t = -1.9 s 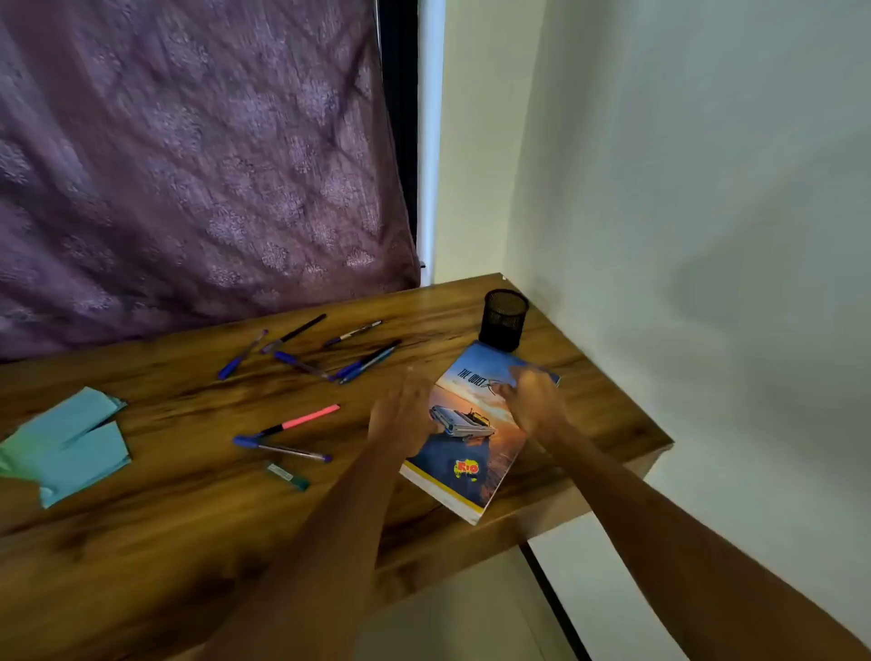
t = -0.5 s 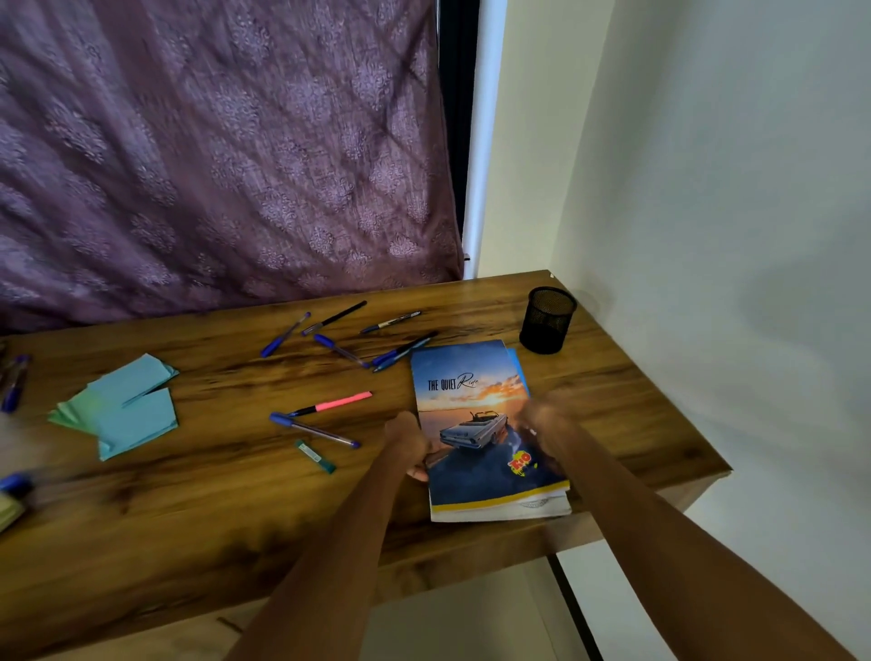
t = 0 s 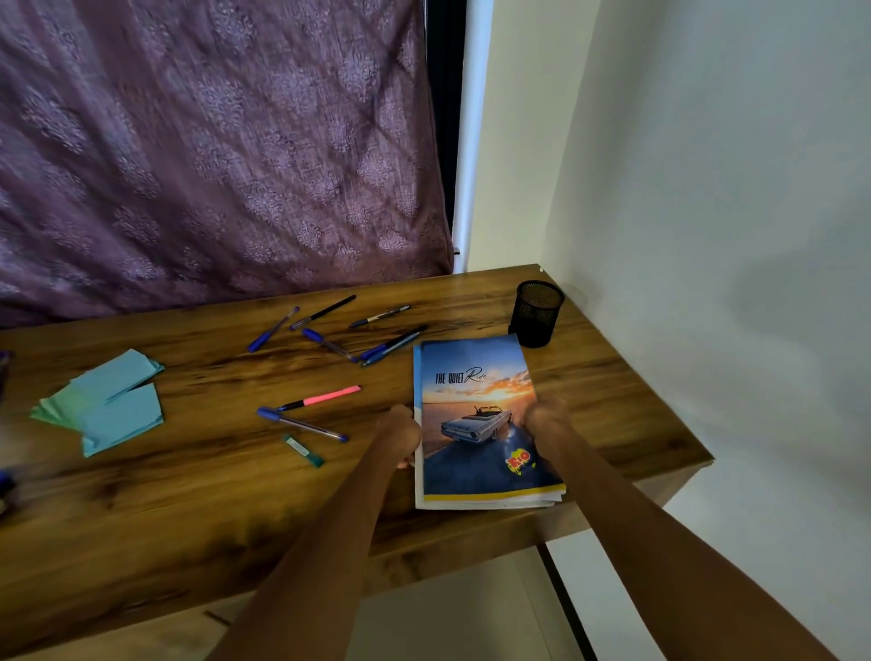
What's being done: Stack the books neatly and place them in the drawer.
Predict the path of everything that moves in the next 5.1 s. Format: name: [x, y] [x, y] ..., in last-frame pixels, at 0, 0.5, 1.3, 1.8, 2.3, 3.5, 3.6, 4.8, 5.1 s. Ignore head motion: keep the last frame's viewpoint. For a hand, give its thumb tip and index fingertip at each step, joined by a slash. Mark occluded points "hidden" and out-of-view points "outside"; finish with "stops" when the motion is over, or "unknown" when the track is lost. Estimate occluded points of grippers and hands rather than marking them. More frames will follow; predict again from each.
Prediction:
blue notebooks with car cover: [480, 421] [469, 421] [459, 426] [459, 436] stops
left hand: [414, 423]/[413, 418] [404, 428]/[402, 432] [407, 443]/[400, 436] [394, 423]/[383, 416] [257, 409]/[221, 365] outside outside outside outside

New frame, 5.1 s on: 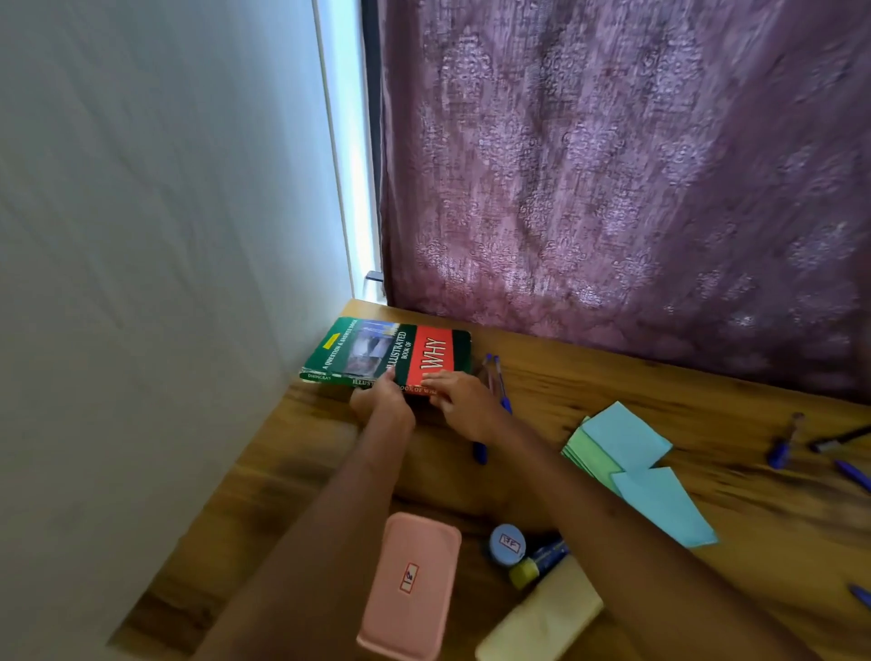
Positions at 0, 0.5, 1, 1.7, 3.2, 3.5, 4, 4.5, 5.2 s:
green and red WHY book: [388, 353] [424, 352] [593, 392] outside outside outside outside outside outside
left hand: [398, 365]/[386, 378] [393, 361]/[398, 362] [552, 389]/[546, 398] outside outside outside outside outside outside
right hand: [434, 395]/[421, 375] [498, 353]/[508, 324] [697, 451]/[692, 463] outside outside outside outside outside outside

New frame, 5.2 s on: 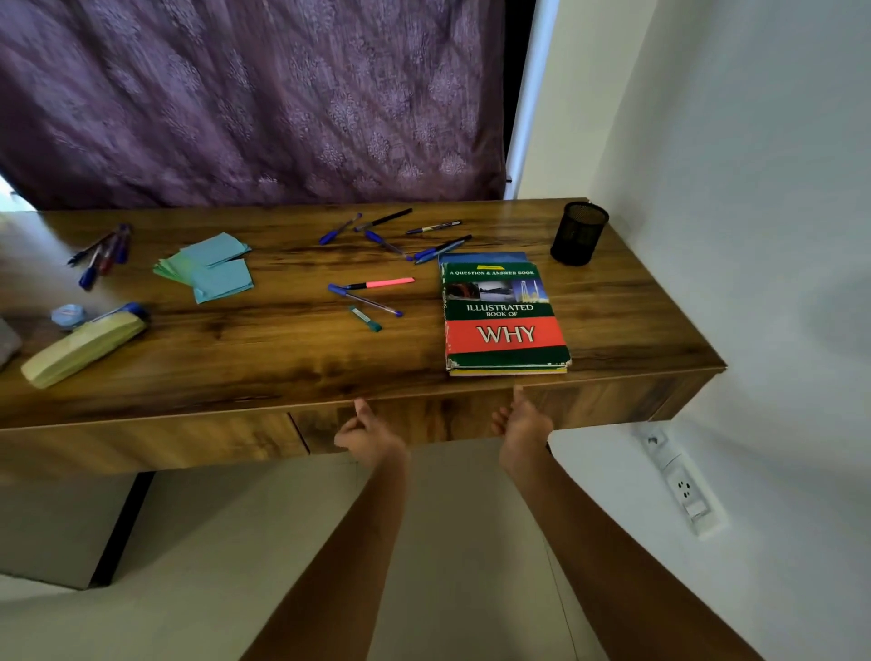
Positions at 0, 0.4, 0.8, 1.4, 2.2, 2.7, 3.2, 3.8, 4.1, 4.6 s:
blue notebooks with car cover: [486, 258] [486, 258] [486, 258] [486, 258] [486, 258] [486, 258] [486, 258] [484, 258] [484, 258] [488, 284]
green and red WHY book: [499, 312] [499, 312] [499, 312] [499, 312] [499, 312] [499, 312] [499, 312] [501, 313] [498, 313] [496, 347]
wooden desk drawer: [476, 416] [479, 418] [472, 421] [474, 419] [498, 462] [520, 546] [529, 534] stops
left hand: [361, 403]/[361, 417] [373, 424]/[394, 427] [378, 421]/[397, 433] [371, 428]/[395, 434] [372, 499]/[398, 485] [363, 637]/[401, 621] [409, 572]/[356, 556] [479, 329]/[454, 327] [461, 325]/[456, 329] [458, 356]/[460, 357]
right hand: [512, 387]/[508, 403] [536, 400]/[519, 414] [547, 397]/[521, 405] [556, 406]/[519, 419] [581, 471]/[530, 471] [628, 611]/[573, 598] [594, 522]/[602, 526] [546, 328]/[539, 335] [547, 323]/[540, 328] [524, 334]/[540, 358]

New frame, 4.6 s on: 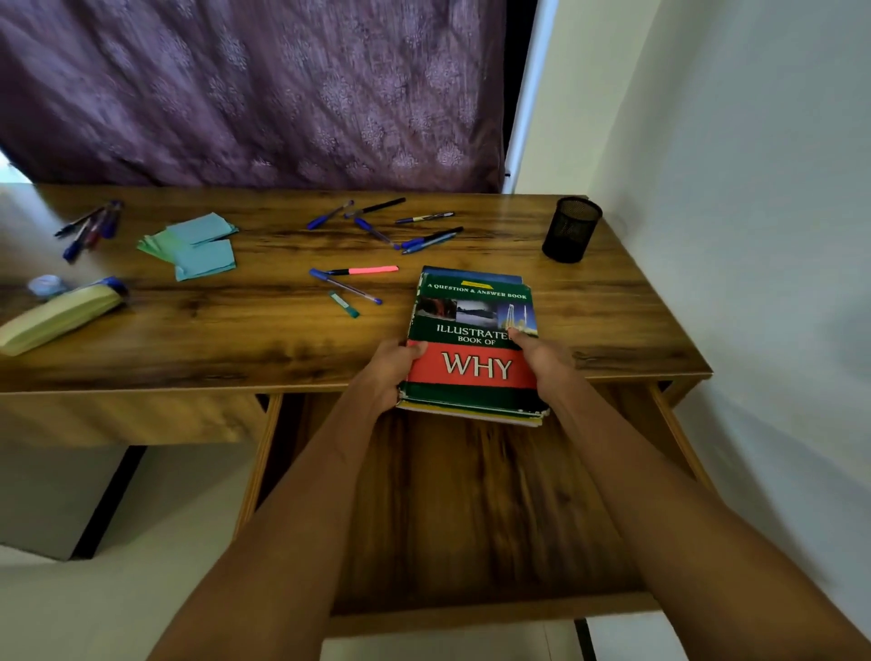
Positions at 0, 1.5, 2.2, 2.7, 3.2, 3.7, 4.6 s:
blue notebooks with car cover: [472, 275] [362, 404] [350, 413] [343, 420] [326, 448] hidden hidden
green and red WHY book: [472, 339] [367, 491] [350, 494] [343, 500] [325, 530] [325, 530] hidden
wooden desk drawer: [470, 525] [470, 525] [470, 525] [470, 525] [493, 571] [471, 491] [458, 407]
left hand: [429, 345]/[432, 347] [326, 516]/[323, 522] [336, 569]/[313, 529] [376, 584]/[348, 539] [346, 651]/[365, 598] [359, 494]/[392, 438] [388, 387]/[399, 351]
right hand: [500, 326]/[517, 352] [402, 519]/[411, 504] [403, 523]/[408, 520] [385, 549]/[391, 536] outside/[402, 610] [503, 498]/[517, 419] [512, 439]/[503, 381]

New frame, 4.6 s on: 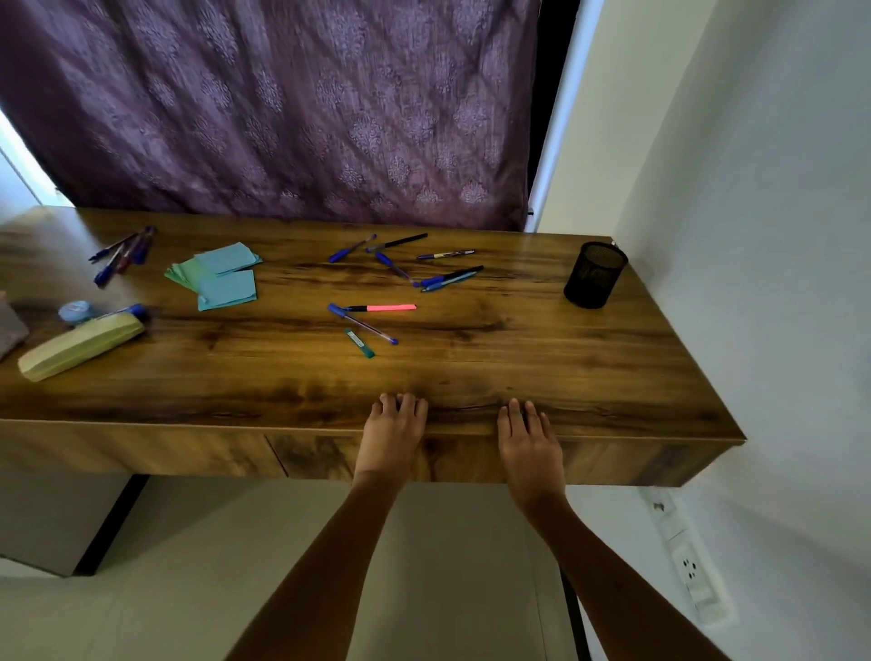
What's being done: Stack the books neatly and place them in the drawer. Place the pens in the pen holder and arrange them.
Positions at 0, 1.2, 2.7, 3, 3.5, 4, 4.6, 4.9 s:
black mesh pen holder: [595, 274] [595, 274] [595, 274] [595, 276] [550, 276] [521, 275] stops
black pen with blue cap: [448, 275] [457, 265] [616, 198] [530, 235] stops
light blue pen: [449, 282] [449, 282] [641, 214] [533, 265] stops
left hand: [398, 436]/[412, 398] [440, 276]/[443, 269] [614, 217]/[620, 211] [600, 245]/[600, 245] [553, 239]/[545, 240] [526, 239]/[518, 243] [424, 246]/[423, 245] [409, 258]/[383, 252]
right hand: [525, 498]/[518, 434] [475, 278]/[469, 279] [644, 202]/[650, 198] [614, 244]/[616, 243] [561, 247]/[561, 245] [532, 247]/[532, 249] [452, 221]/[447, 217] [441, 269]/[435, 243]

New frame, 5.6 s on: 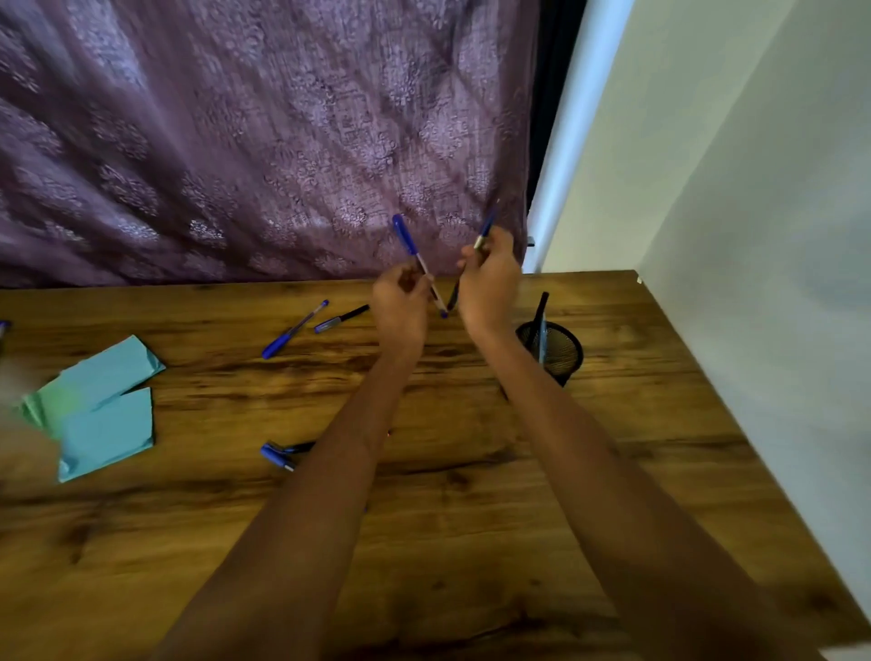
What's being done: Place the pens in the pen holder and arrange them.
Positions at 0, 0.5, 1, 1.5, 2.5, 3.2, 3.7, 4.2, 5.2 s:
clear pen with blue cap: [421, 264] [535, 295] [532, 326] stops
cream and black pen: [472, 259] [578, 297] [550, 326] stops
clear pen with blue cap: [280, 459] [280, 459] [280, 459] [280, 459] [473, 305] [518, 324] stops
pink and black pen: [299, 448] [299, 448] [299, 448] [299, 448] [560, 316] [550, 366] [552, 356] stops
small green pencil lead case: [307, 517] [307, 517] [307, 517] [307, 517] [307, 517] [307, 517] [307, 517] [292, 496] [359, 314]
black pen with clear cap: [346, 316] [346, 316] [346, 316] [346, 316] [346, 316] [346, 316] [346, 316] [346, 316] [393, 276]
left hand: [426, 277]/[427, 274] [540, 306]/[538, 304] [524, 331]/[516, 324] [347, 401]/[337, 390] [468, 294]/[471, 300] [526, 322]/[517, 326] [363, 440]/[345, 420] [306, 479]/[296, 462] [360, 322]/[358, 303]
right hand: [476, 245]/[473, 237] [579, 301]/[574, 303] [553, 324]/[556, 340] [384, 396]/[374, 392] [546, 304]/[544, 283] [554, 340]/[552, 345] [414, 370]/[408, 368] [337, 390]/[334, 355] [392, 262]/[393, 245]

